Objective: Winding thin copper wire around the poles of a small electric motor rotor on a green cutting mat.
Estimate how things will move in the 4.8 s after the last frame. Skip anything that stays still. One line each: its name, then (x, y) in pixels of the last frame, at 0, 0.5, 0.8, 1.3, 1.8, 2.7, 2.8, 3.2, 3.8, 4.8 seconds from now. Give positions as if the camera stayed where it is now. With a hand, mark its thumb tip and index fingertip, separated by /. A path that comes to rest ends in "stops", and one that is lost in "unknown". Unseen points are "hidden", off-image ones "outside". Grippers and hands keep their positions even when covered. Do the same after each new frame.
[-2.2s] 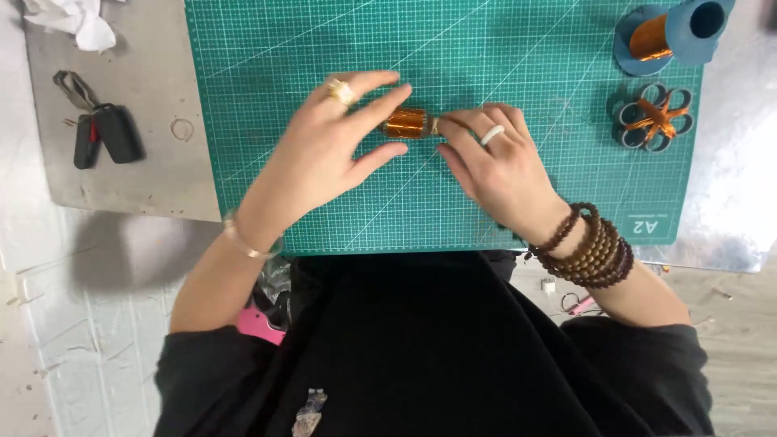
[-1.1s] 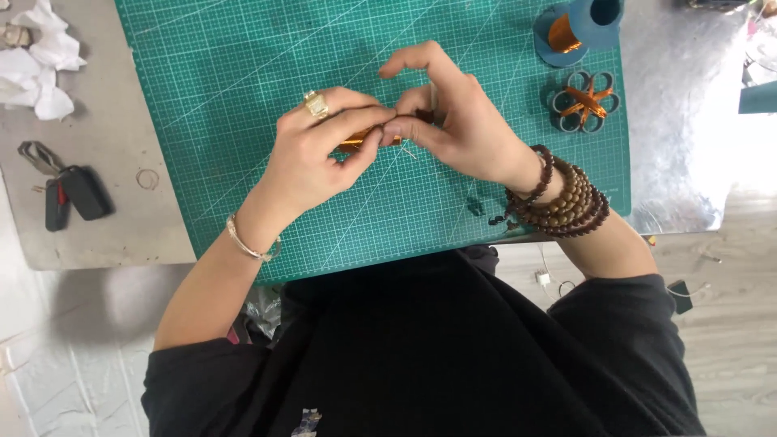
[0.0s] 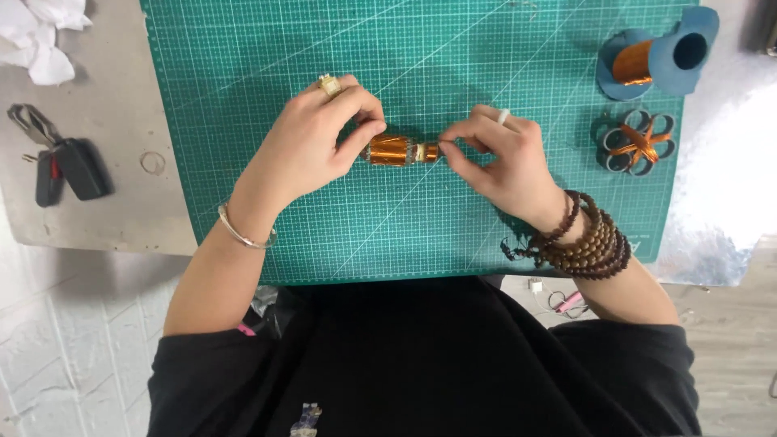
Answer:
left hand: (381, 122)/(374, 122) (387, 136)/(374, 132) (391, 147)/(379, 135) (392, 170)/(388, 134) (393, 173)/(391, 134) (396, 176)/(393, 136) stops
right hand: (443, 141)/(444, 139) (447, 145)/(450, 146) (446, 148)/(447, 148) (437, 154)/(439, 150) (430, 153)/(434, 154) (425, 155)/(425, 155) (425, 155)/(420, 155) (420, 152)/(417, 153) (424, 151)/(427, 153) (424, 151)/(424, 160)

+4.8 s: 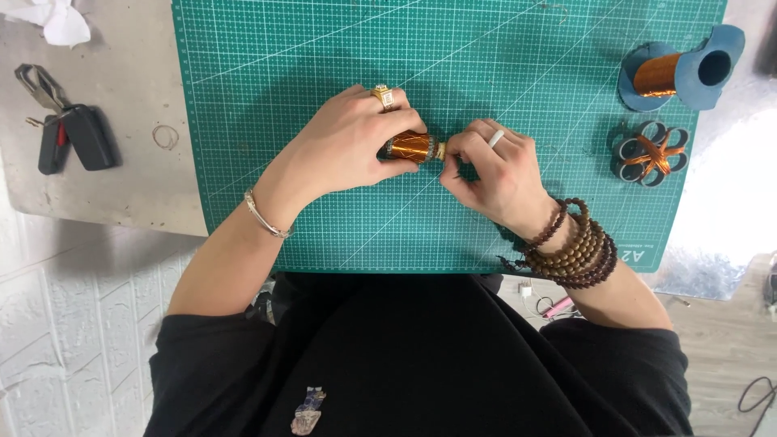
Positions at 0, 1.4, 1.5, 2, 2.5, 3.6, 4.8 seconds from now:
left hand: (413, 169)/(419, 134) (414, 172)/(413, 134) (414, 172)/(415, 135) (426, 172)/(425, 128) (431, 140)/(422, 141) (423, 165)/(425, 141) (424, 165)/(417, 143)
right hand: (448, 148)/(448, 157) (444, 148)/(449, 155) (443, 148)/(448, 154) (467, 148)/(471, 154) (462, 152)/(464, 157) (458, 156)/(464, 156) (444, 151)/(446, 154)

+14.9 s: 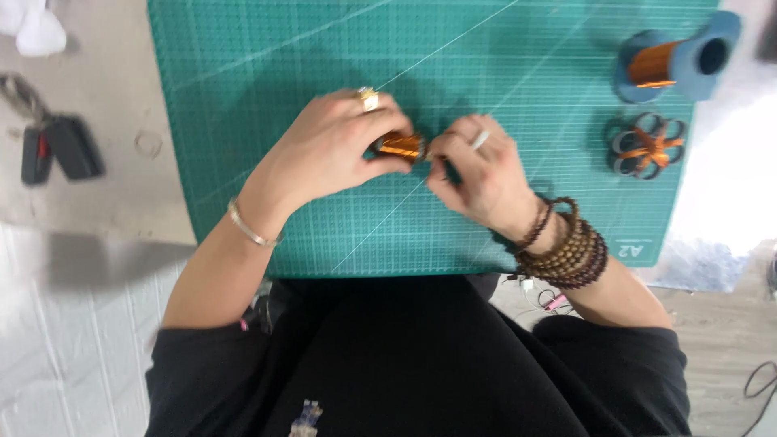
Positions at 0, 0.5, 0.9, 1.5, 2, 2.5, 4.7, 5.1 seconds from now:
copper-wound motor rotor: (402, 146) (404, 146) (404, 147) (403, 147) (404, 146) (404, 148) (417, 154) (412, 154)
left hand: (407, 171)/(401, 137) (407, 169)/(404, 136) (409, 171)/(403, 134) (409, 172)/(402, 137) (410, 170)/(402, 137) (411, 170)/(403, 138) (428, 173)/(428, 133) (418, 178)/(423, 127)
right hand: (436, 152)/(436, 155) (437, 152)/(437, 154) (439, 153)/(439, 158) (436, 150)/(436, 155) (436, 151)/(437, 155) (437, 152)/(437, 157) outside unknown

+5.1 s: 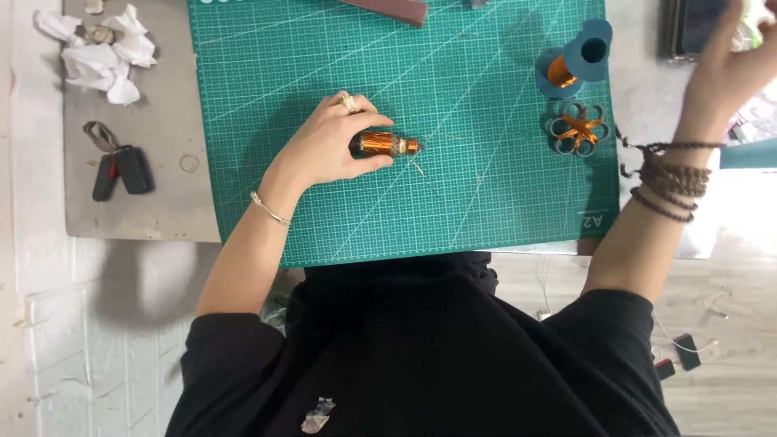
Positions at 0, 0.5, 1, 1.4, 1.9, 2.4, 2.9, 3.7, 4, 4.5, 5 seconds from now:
copper-wound motor rotor: (382, 143) (377, 142) (377, 132) (375, 128) (380, 129) (377, 134) (375, 135) (371, 134) (372, 134) (375, 140) (374, 143)
left hand: (389, 160)/(389, 123) (372, 157)/(371, 132) (379, 151)/(367, 126) (380, 137)/(386, 111) (378, 113)/(377, 121) (379, 103)/(379, 103) (381, 152)/(371, 136) (383, 145)/(370, 133) (385, 144)/(372, 135) (388, 164)/(377, 136) (386, 161)/(378, 137)

